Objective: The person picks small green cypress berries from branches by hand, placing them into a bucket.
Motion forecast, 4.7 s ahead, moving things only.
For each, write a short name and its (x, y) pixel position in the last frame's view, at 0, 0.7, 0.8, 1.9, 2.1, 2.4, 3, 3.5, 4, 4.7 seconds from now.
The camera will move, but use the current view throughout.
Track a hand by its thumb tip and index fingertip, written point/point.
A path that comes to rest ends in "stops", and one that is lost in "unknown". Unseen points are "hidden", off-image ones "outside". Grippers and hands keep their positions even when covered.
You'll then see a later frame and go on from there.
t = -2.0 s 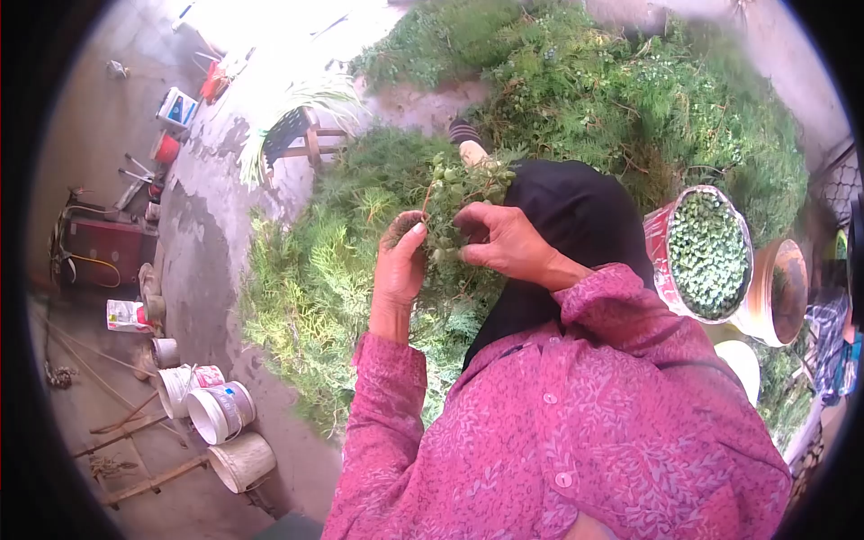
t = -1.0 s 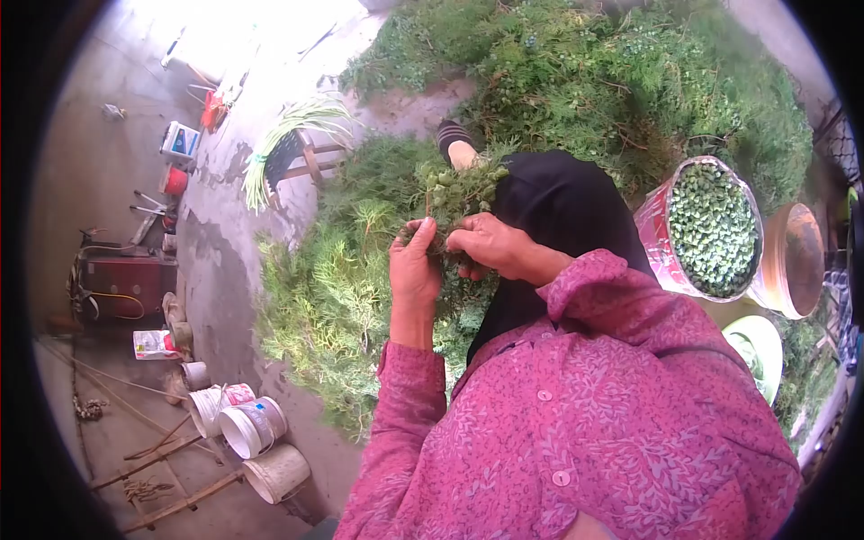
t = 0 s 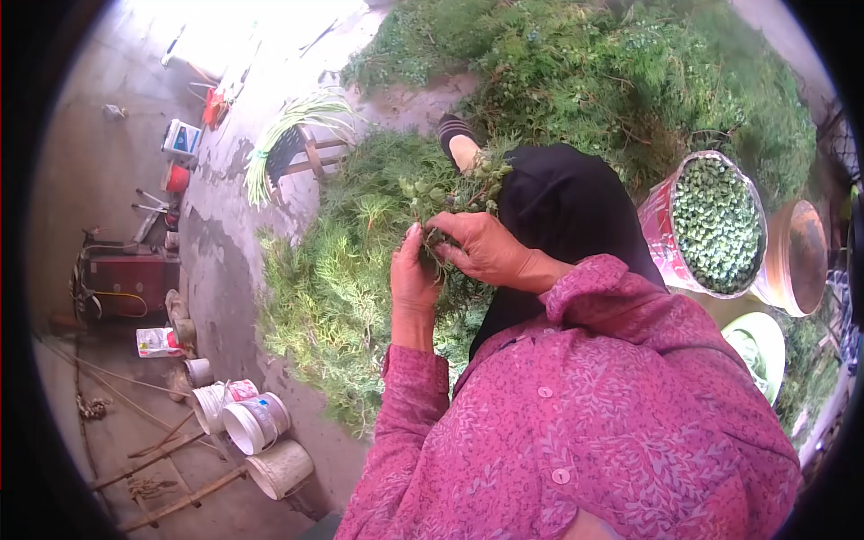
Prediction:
leafy cypress branch: (443, 213) (433, 213) (433, 218) (432, 237) (437, 241) (443, 234) (427, 233) (438, 234) (442, 233) (426, 240)
left hand: (411, 228)/(427, 222) (402, 233)/(424, 230) (408, 229)/(420, 229) (405, 244)/(410, 242) (417, 242)/(420, 237) (425, 238)/(428, 234) (377, 248)/(389, 263) (413, 242)/(425, 235) (414, 242)/(427, 235) (375, 250)/(386, 252)
right hand: (439, 244)/(431, 227) (446, 231)/(443, 243) (450, 228)/(449, 240) (452, 218)/(450, 217) (447, 230)/(445, 219) (444, 237)/(442, 221) (454, 231)/(451, 233) (439, 254)/(430, 226) (437, 260)/(430, 234) (447, 262)/(446, 265)

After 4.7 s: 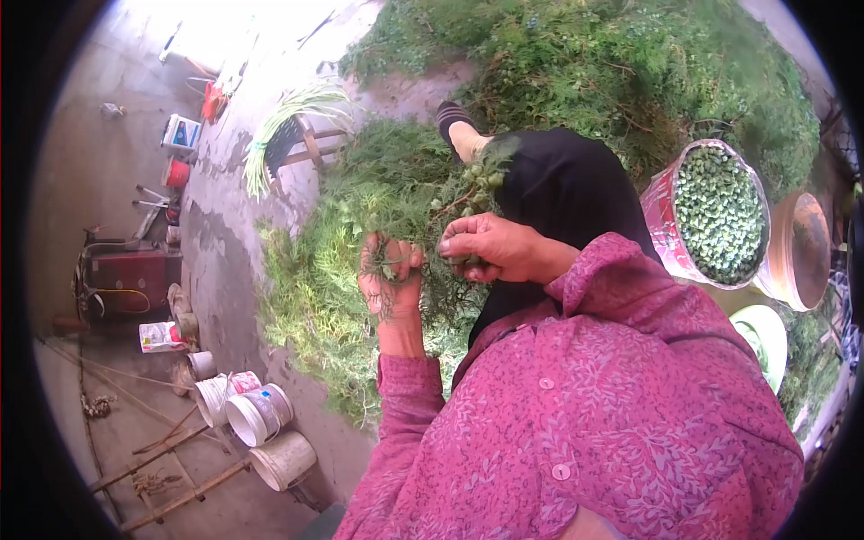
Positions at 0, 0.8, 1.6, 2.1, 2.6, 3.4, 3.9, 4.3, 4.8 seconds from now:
leafy cypress branch: (421, 227) (444, 211) (464, 226) (450, 222) (424, 232) (442, 233) (447, 239) (441, 241) (420, 239)
left hand: (370, 237)/(381, 240) (410, 234)/(417, 230) (410, 231)/(417, 224) (418, 237)/(418, 225) (421, 241)/(423, 236) (420, 256)/(420, 252) (430, 252)/(432, 248) (422, 249)/(422, 247) (375, 249)/(377, 249)
right hand: (442, 249)/(442, 252) (442, 282)/(434, 279) (746, 227)/(740, 224) (739, 168)/(732, 165) (440, 248)/(439, 221) (471, 168)/(472, 168) (448, 234)/(439, 234) (438, 245)/(442, 253) (473, 255)/(468, 258)

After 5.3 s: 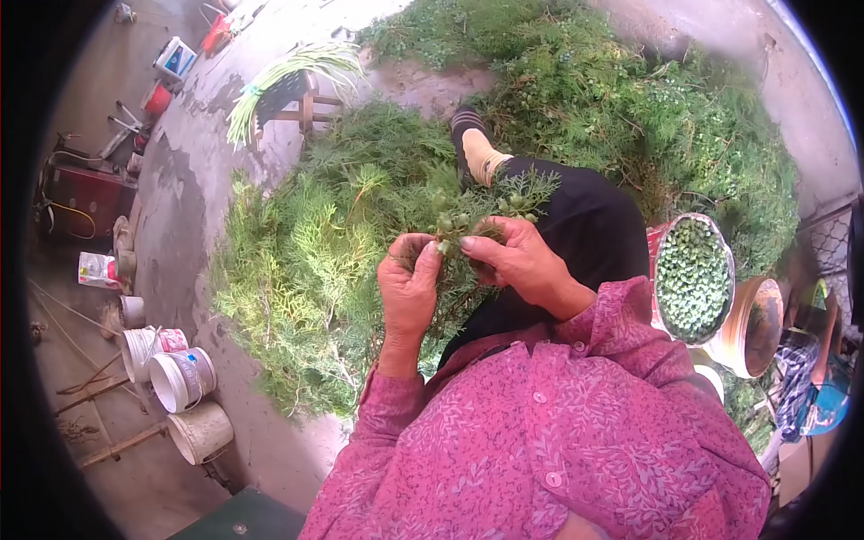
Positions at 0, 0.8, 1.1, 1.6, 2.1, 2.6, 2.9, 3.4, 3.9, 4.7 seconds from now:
leafy cypress branch: (456, 238) (457, 241) (445, 242) (478, 231) (484, 243) (497, 240) (499, 239) (488, 254) (490, 269) (443, 263)
left hand: (437, 245)/(437, 245) (439, 246)/(441, 243) (421, 240)/(423, 239) (453, 258)/(453, 251) (454, 257)/(454, 252) (466, 264)/(468, 250) (477, 268)/(477, 253) (483, 277)/(485, 268) (476, 289)/(479, 282) (356, 262)/(384, 270)
right hand: (467, 243)/(464, 247) (454, 262)/(451, 242) (483, 274)/(475, 271) (468, 259)/(465, 257) (592, 306)/(582, 299) (686, 298)/(686, 288) (713, 271)/(710, 269) (498, 278)/(510, 241) (505, 274)/(503, 261) (515, 224)/(514, 230)

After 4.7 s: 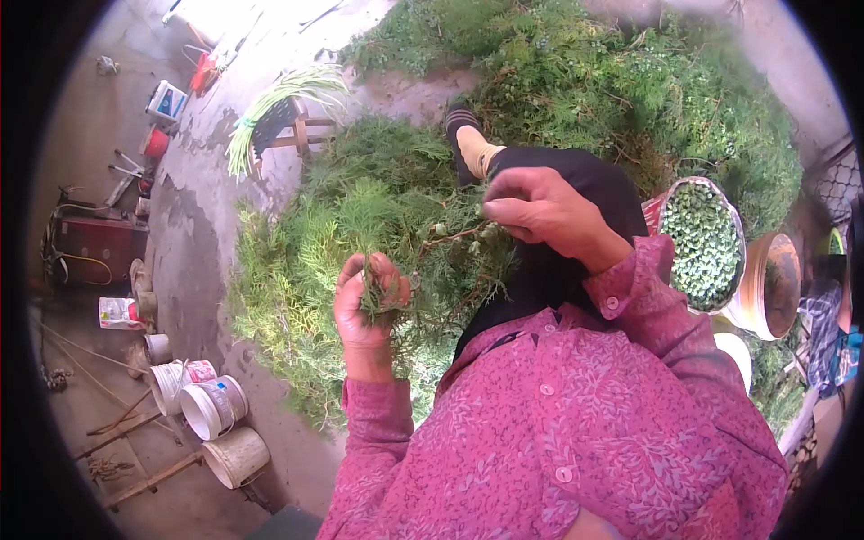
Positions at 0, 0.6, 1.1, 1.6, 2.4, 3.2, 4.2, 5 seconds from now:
leafy cypress branch: (429, 256) (428, 261) (434, 255) (404, 256) (426, 236) (476, 224) (447, 242) (457, 245)
left hand: (349, 266)/(375, 271) (375, 266)/(393, 268) (365, 261)/(381, 251) (329, 255)/(345, 249) (345, 241)/(358, 229) (462, 228)/(458, 186) (429, 245)/(430, 235) (448, 231)/(456, 228)
right hand: (489, 209)/(492, 215) (445, 244)/(451, 227) (472, 242)/(474, 231) (494, 212)/(486, 216) (585, 165)/(583, 135) (470, 209)/(470, 205) (505, 183)/(502, 179) (452, 227)/(469, 205)

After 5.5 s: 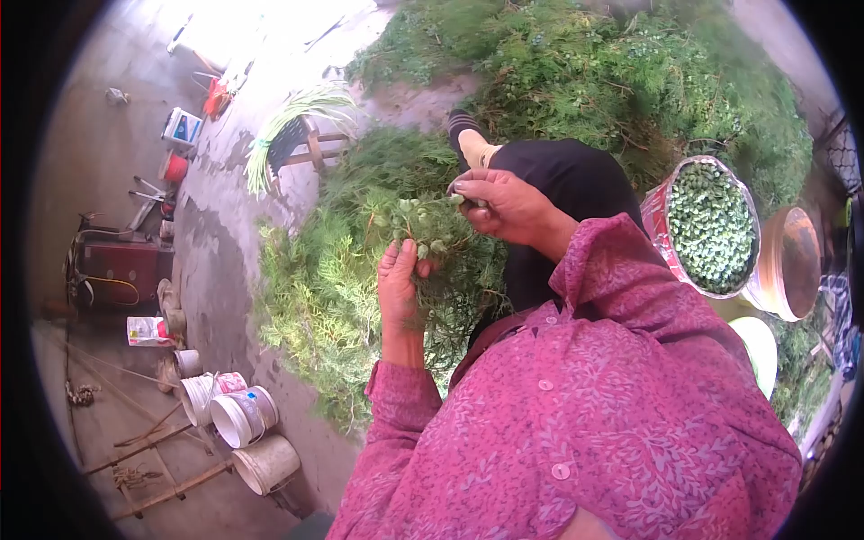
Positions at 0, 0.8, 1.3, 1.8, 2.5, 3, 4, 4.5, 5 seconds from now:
leafy cypress branch: (436, 243) (446, 242) (440, 253) (439, 254) (452, 255) (448, 258) (465, 262) (450, 273) (459, 270)
left hand: (410, 240)/(416, 241) (436, 237)/(440, 233) (412, 244)/(413, 241) (384, 251)/(391, 245) (406, 249)/(410, 246) (418, 240)/(422, 239) (451, 251)/(450, 249) (422, 268)/(425, 260) (441, 270)/(442, 262)
right hand: (462, 181)/(456, 191) (449, 225)/(445, 225) (452, 243)/(451, 248) (693, 169)/(685, 180) (721, 215)/(723, 205) (519, 247)/(512, 229) (476, 244)/(474, 247) (483, 200)/(476, 202) (469, 215)/(469, 218)

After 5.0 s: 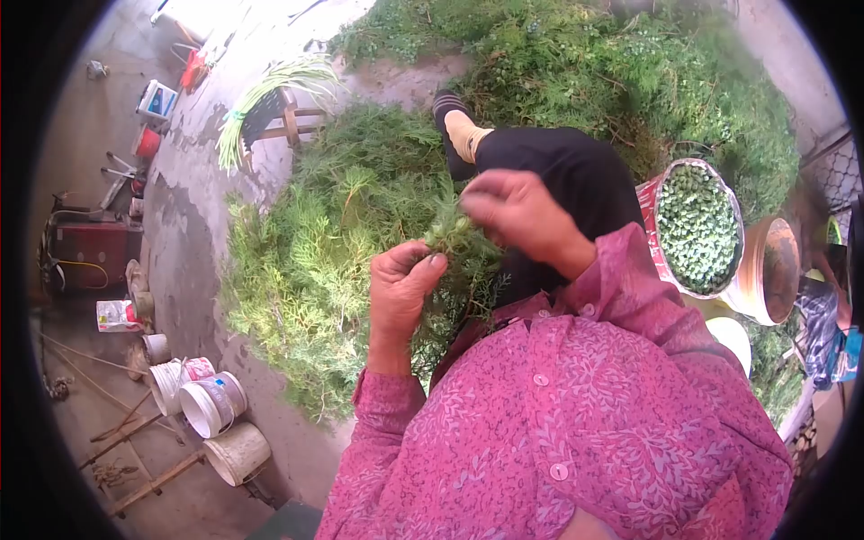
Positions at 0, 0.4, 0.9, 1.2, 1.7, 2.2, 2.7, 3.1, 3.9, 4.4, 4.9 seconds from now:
leafy cypress branch: (456, 259) (456, 260) (463, 256) (471, 262) (471, 273) (468, 277) (403, 285) (297, 300) (326, 301) (321, 310) (301, 304)
left hand: (436, 259)/(437, 250) (440, 257)/(436, 245) (456, 260)/(453, 250) (464, 275)/(459, 264) (459, 278)/(457, 265) (454, 275)/(454, 265) (347, 285)/(342, 273) (176, 336)/(192, 306) (181, 298)/(207, 284) (222, 275)/(232, 278) (330, 330)/(275, 299)
right hand: (471, 199)/(469, 203) (485, 209)/(481, 209) (471, 218)/(477, 212) (481, 187)/(478, 189) (466, 247)/(456, 243) (459, 261)/(454, 243) (582, 129)/(577, 124) (726, 183)/(733, 177) (432, 240)/(407, 179) (387, 324)/(391, 311) (337, 362)/(349, 347)

